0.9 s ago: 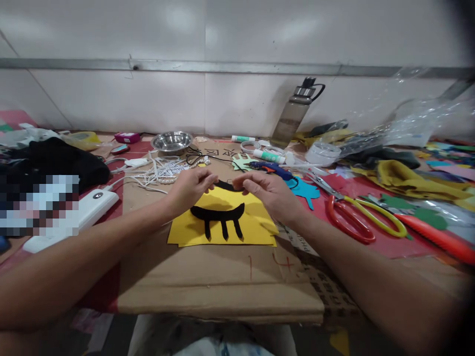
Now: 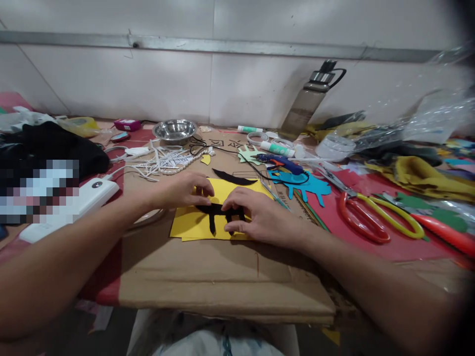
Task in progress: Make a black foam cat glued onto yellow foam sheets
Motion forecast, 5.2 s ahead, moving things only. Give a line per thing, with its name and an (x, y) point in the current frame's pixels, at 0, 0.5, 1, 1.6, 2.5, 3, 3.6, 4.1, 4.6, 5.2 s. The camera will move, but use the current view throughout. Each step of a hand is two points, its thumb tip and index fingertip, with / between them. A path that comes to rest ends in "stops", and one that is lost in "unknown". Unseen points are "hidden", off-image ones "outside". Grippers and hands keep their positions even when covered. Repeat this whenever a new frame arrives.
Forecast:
black foam cat body with legs: (220, 210) (214, 210) (213, 210) (233, 207) (227, 205) (228, 206) (232, 205) (226, 206) stops
blue hot glue gun: (281, 162) (281, 162) (281, 162) (281, 162) (281, 162) (281, 153) (301, 155) (316, 144) (318, 143) (344, 128)
pale green foam cutout: (249, 155) (249, 155) (249, 155) (249, 155) (249, 155) (249, 155) (237, 160) (239, 159) (244, 159) (262, 142)
left hand: (209, 204)/(212, 200) (199, 209)/(207, 208) (199, 214)/(209, 205) (217, 193)/(220, 193) (205, 197)/(214, 199) (215, 205)/(223, 208) (224, 206)/(228, 202) (227, 158)/(225, 152) (232, 165)/(228, 149) (251, 142)/(238, 139)
right hand: (224, 226)/(223, 214) (213, 240)/(215, 220) (216, 220)/(220, 226) (249, 171)/(239, 193) (295, 154)/(297, 161) (284, 160)/(288, 163) (295, 161)/(296, 161) (297, 155)/(299, 149) (288, 157)/(293, 151) (303, 149)/(306, 141)

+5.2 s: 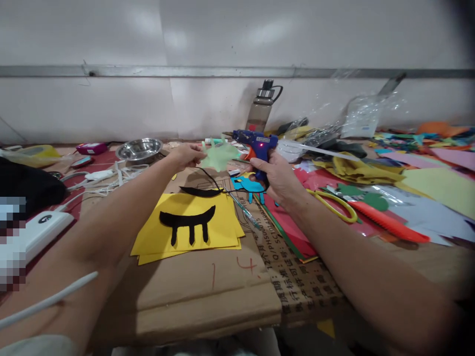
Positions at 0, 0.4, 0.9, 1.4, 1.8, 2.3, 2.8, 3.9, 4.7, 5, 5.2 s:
black foam cat body with legs: (189, 221) (189, 221) (189, 221) (194, 224) (190, 223) (191, 223) (191, 223) (194, 221) (197, 207) stops
blue hot glue gun: (258, 145) (249, 151) (232, 164) (219, 173) (218, 175) (215, 178) (212, 182) (212, 182) (223, 195) (221, 214) (219, 216)
pale green foam cutout: (220, 155) (226, 164) stops
left hand: (212, 156)/(200, 155) (206, 163)/(203, 162) (171, 248)/(196, 221) (180, 247)/(187, 247) (173, 242)/(190, 223) (174, 230)/(187, 221) (170, 229)/(180, 218) (178, 220)/(187, 222) (192, 206)/(192, 206) stops
right hand: (247, 160)/(250, 153) (241, 166)/(246, 159) (235, 179)/(240, 170) (225, 190)/(233, 178) (226, 191)/(232, 182) (223, 193)/(231, 185) (221, 197)/(228, 188) (223, 197)/(229, 184) (240, 209)/(240, 195) (237, 225)/(250, 224) (237, 223)/(255, 223)

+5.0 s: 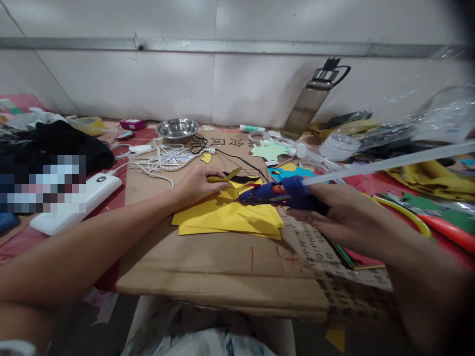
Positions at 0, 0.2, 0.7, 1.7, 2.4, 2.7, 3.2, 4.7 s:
blue hot glue gun: (284, 194) (282, 195) (275, 198) (265, 199) (264, 202) (269, 214) (273, 215) (269, 210)
right hand: (285, 212)/(297, 213) (284, 210)/(304, 213) (287, 212)/(290, 213) (277, 209)/(277, 212) (275, 213)/(275, 211) (280, 224)/(269, 220) (282, 230)/(272, 226) (271, 222)/(274, 226)

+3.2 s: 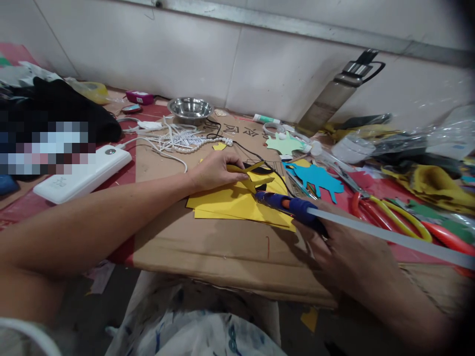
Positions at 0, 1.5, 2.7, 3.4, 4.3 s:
right hand: (301, 221)/(289, 217) (290, 213)/(290, 217) (295, 216)/(291, 217) (299, 220)/(297, 217) (295, 215)/(297, 221)

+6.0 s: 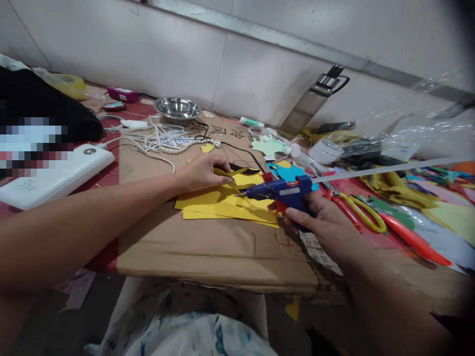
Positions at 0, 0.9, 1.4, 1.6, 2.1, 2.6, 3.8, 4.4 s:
black foam cat body with legs: (233, 184) (237, 186) (240, 188) (240, 188) (240, 188) (240, 188) (240, 188) (249, 186)
blue hot glue gun: (284, 192) (290, 208) (293, 199) (295, 197) (332, 177) (357, 165) (326, 190) (323, 190)
left hand: (232, 182)/(227, 178) (363, 204)/(345, 204) (370, 175)/(350, 179) (252, 191)/(268, 170) (230, 196)/(234, 197) (219, 190)/(233, 193) (246, 210)/(243, 208) (245, 197)/(244, 198)
right hand: (280, 207)/(280, 203) (281, 213)/(278, 203) (285, 215)/(280, 203) (290, 213)/(285, 203) (319, 190)/(327, 187) (342, 180)/(343, 177) (321, 206)/(318, 202) (318, 206)/(314, 202)

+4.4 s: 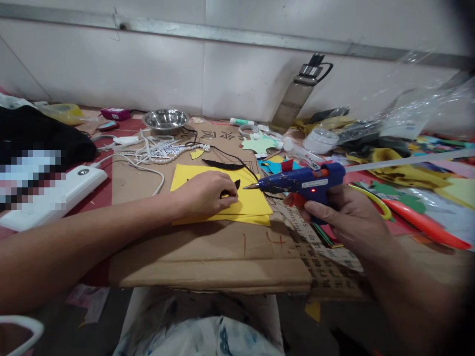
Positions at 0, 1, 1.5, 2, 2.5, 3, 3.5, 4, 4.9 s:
black foam cat body with legs: (229, 189) (222, 193) (220, 194) stops
blue hot glue gun: (307, 184) (270, 195) (271, 193) (272, 194) (277, 199) (275, 198) (275, 198) (279, 203) (279, 203)
left hand: (235, 198)/(235, 200) (233, 182)/(232, 187) (234, 183)/(232, 188) (234, 183)/(233, 188) (235, 184)/(233, 189) (236, 188)/(234, 190) (237, 190)/(233, 194) (235, 195)/(234, 197) (237, 199)/(235, 199)
right hand: (301, 202)/(301, 196) (273, 208)/(278, 212) (273, 207)/(278, 212) (276, 208)/(280, 212) (277, 212)/(287, 216) (277, 211)/(291, 219) (279, 212)/(291, 219) (281, 217)/(292, 224) (283, 218)/(289, 224)

